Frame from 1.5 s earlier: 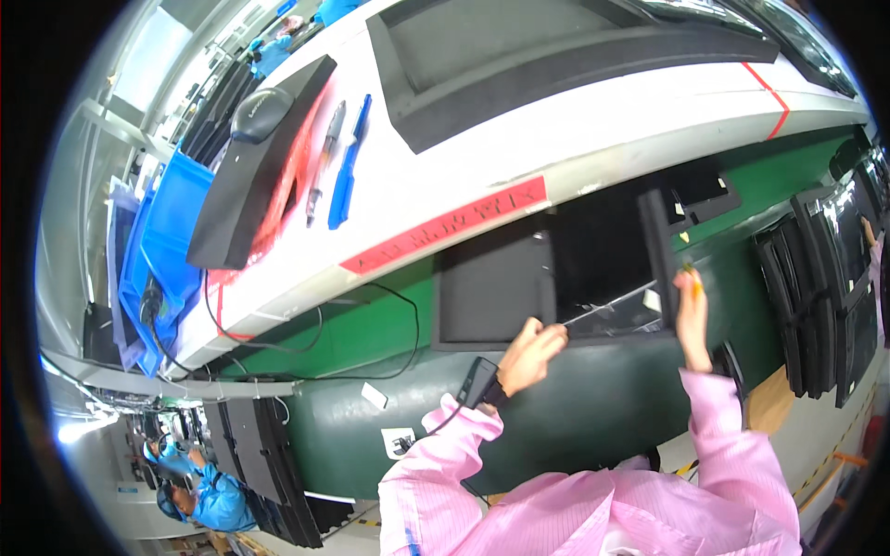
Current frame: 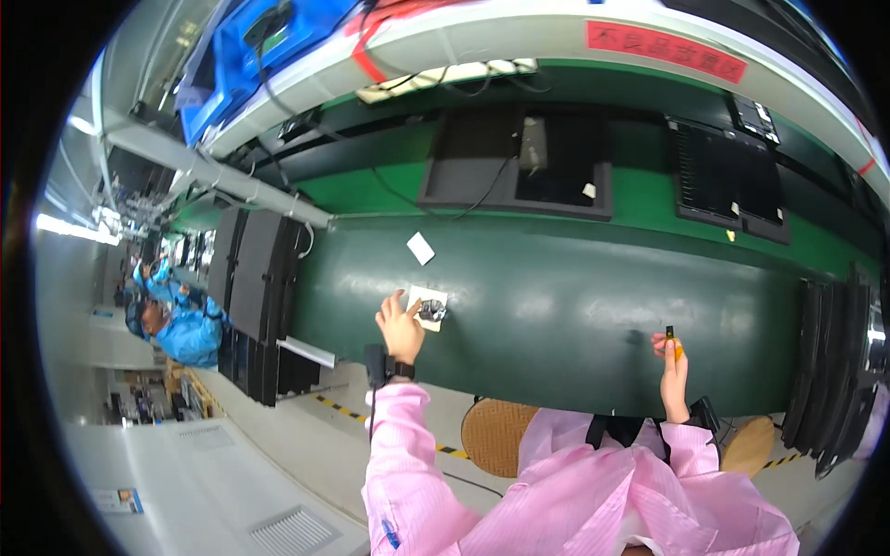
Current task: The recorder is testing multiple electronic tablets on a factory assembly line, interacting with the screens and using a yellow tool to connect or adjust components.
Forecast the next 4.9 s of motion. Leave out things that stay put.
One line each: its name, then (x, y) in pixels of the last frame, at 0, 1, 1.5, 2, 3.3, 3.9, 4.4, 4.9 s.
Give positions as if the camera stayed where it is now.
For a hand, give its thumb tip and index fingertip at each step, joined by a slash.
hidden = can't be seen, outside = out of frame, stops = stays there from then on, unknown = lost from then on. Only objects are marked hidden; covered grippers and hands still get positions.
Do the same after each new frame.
black foam tray: (731, 185) (717, 201) (694, 255) (632, 334) (624, 340) stops
black tablet with green test menu: (708, 175) (676, 190) (653, 232) (589, 312) (576, 321) (584, 347) (584, 338) (595, 368)
black tablet with white stickers: (758, 185) (739, 198) (728, 244) (670, 330) (662, 336) stops
yellow test plug with orange tape: (672, 338) hidden hidden (703, 415) (593, 409) stops
yellow test plug with orange tape: (679, 350) hidden hidden (695, 428) (595, 418) (609, 422) (639, 437) (662, 409)
left hand: (412, 318)/(418, 295) (626, 178)/(612, 183) (580, 265)/(567, 260) (504, 337)/(516, 326) (613, 246)/(601, 242) (607, 309)/(608, 289) (589, 395)/(602, 385) (680, 303)/(675, 291)
right hand: (675, 340)/(661, 346) (768, 233)/(761, 231) (750, 326)/(744, 320) (702, 421)/(688, 416) (597, 408)/(580, 403) (609, 416)/(596, 410) (643, 431)/(644, 426) (667, 417)/(668, 413)

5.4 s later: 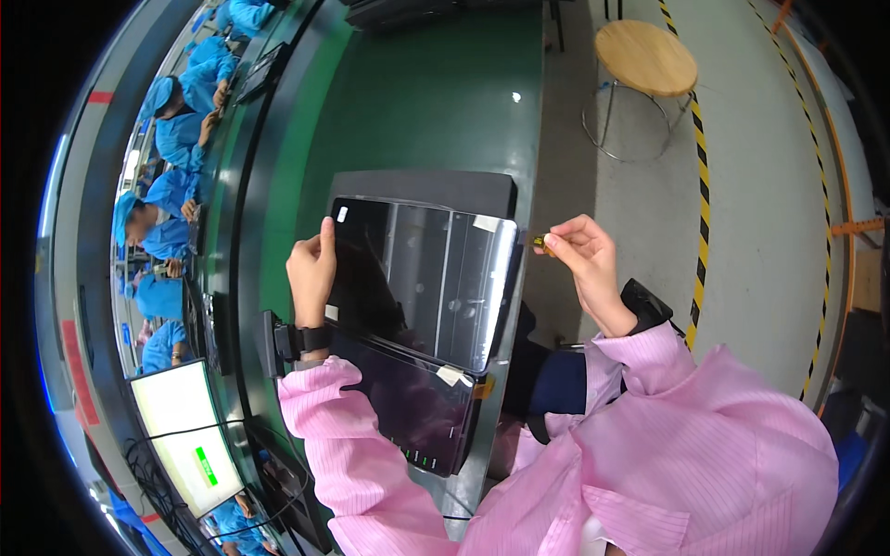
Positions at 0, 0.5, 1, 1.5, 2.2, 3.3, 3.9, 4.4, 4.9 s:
black tablet with green test menu: (400, 400) (400, 400) (400, 400) (400, 400) (400, 400) (400, 400) (390, 398) (375, 394) (386, 396)
yellow test plug with orange tape: (542, 243) (529, 250) (527, 250) (527, 246) (518, 248) (517, 220) (541, 232) hidden hidden
left hand: (330, 217)/(325, 240) (330, 222)/(323, 240) (330, 223)/(323, 238) (332, 222)/(325, 237) (334, 220)/(326, 239) (507, 229)/(492, 226) (291, 393)/(276, 374) (391, 477)/(375, 462) (388, 488)/(366, 474)
right hand: (546, 238)/(549, 233) (538, 245)/(545, 244) (537, 244)/(543, 244) (534, 244)/(540, 245) (514, 238)/(521, 238) (512, 215)/(512, 214) (369, 190)/(367, 167) (376, 200)/(368, 182) (460, 165)/(483, 159)

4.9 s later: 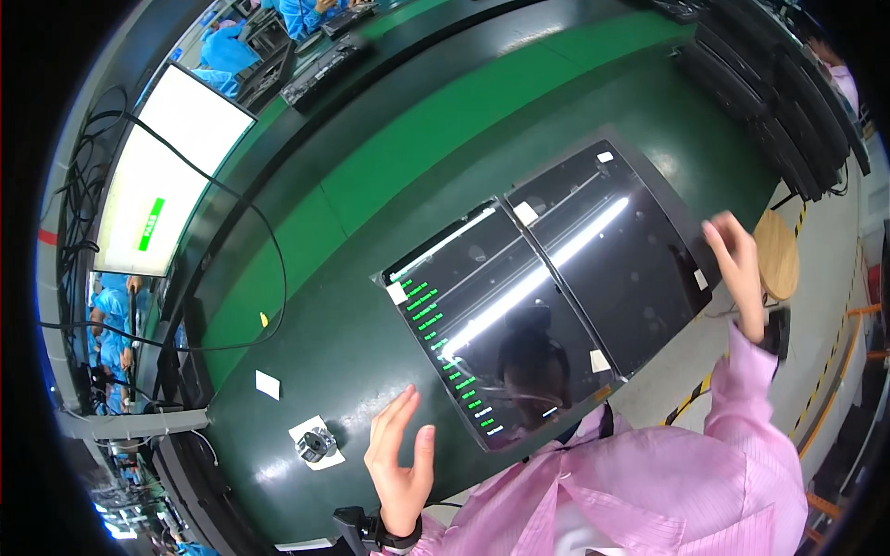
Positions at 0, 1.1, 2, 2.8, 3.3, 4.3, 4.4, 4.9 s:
yellow test plug with orange tape: hidden hidden (635, 390) (659, 381) hidden hidden hidden (727, 358)
left hand: (429, 427)/(416, 398) (470, 448)/(471, 419) (582, 387)/(583, 364) (570, 408)/(571, 383) (442, 447)/(440, 421) (475, 437)/(482, 406) (481, 435)/(489, 404) (429, 428)/(415, 389)
right hand: (705, 225)/(713, 235) (721, 347)/(722, 349) (604, 377)/(603, 361) (635, 372)/(628, 361) outside outside outside (720, 349)/(674, 348)

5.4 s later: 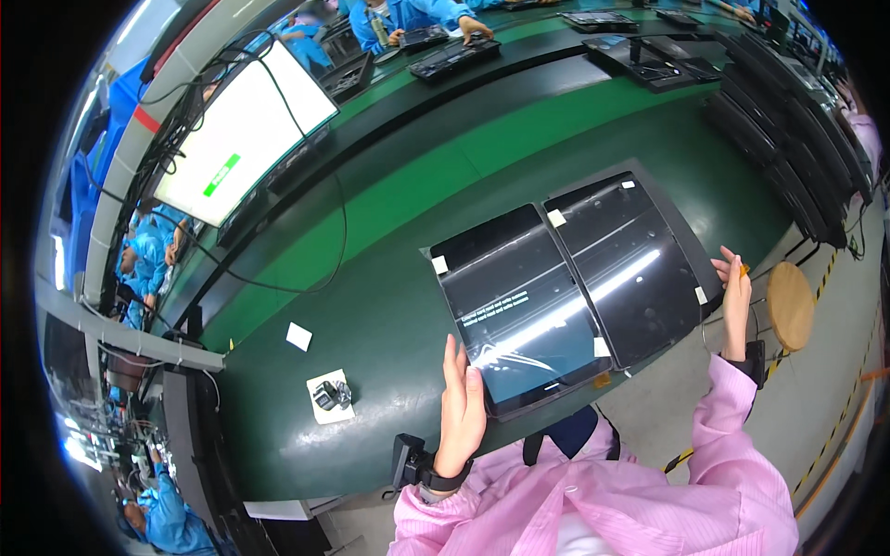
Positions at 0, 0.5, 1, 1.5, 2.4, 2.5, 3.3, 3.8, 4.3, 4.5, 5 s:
black foam tray: (576, 286) (530, 310) (530, 310) (530, 310) (530, 310) (530, 310) (530, 310) (530, 310) (530, 310) (530, 310) (484, 253)
black tablet with green test menu: (517, 309) (467, 334) (467, 334) (467, 334) (467, 334) (467, 334) (467, 334) (467, 334) (467, 334) (467, 334) (416, 272)
black tablet with white stickers: (629, 264) (581, 292) (581, 292) (581, 292) (581, 292) (581, 292) (581, 292) (581, 292) (581, 292) (581, 292) (529, 234)
yellow test plug with orange tape: (601, 379) (601, 379) (601, 379) (546, 407) (541, 409) (539, 409) (539, 410) (540, 411) (545, 438) (635, 410) (633, 238)
yellow test plug with orange tape: (743, 270) (717, 299) (593, 417) (576, 406) (571, 411) (571, 406) (572, 405) (570, 406) (574, 437) (655, 419) (652, 248)
left hand: (467, 368)/(445, 336) (369, 356)/(354, 325) (457, 273)/(462, 257) (479, 348)/(494, 336) (441, 371)/(449, 338) unknown
right hand: (736, 257)/(721, 250) (710, 283)/(690, 272) (572, 418)/(571, 402) (551, 412)/(548, 407) (543, 413)/(535, 412) (544, 410)/(536, 409) (543, 407)/(535, 412) (542, 408)/(537, 412) (552, 439)/(547, 448) (635, 413)/(622, 427) (640, 242)/(629, 254)

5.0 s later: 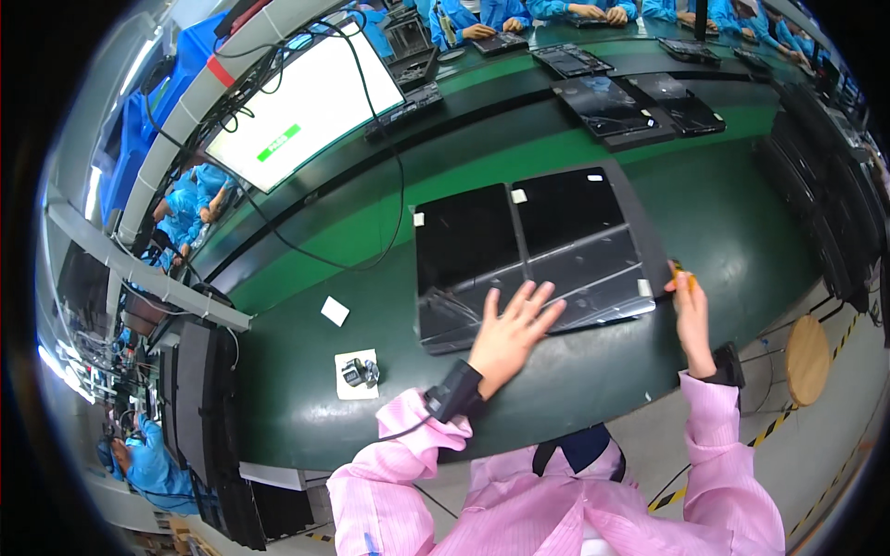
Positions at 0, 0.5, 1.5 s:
black foam tray: (537, 260) (459, 171) (394, 194)
black tablet with green test menu: (470, 267) (406, 184) (326, 233)
black tablet with white stickers: (580, 249) (486, 159) (563, 334)
yellow test plug with orange tape: (674, 268) (562, 174) (514, 222)
yellow test plug with orange tape: (690, 281) (572, 179) hidden
left hand: (539, 335)/(557, 301) (455, 224)/(463, 194) (523, 432)/(540, 415)
right hand: (680, 273)/(668, 283) (564, 175)/(561, 178) (552, 238)/(567, 252)

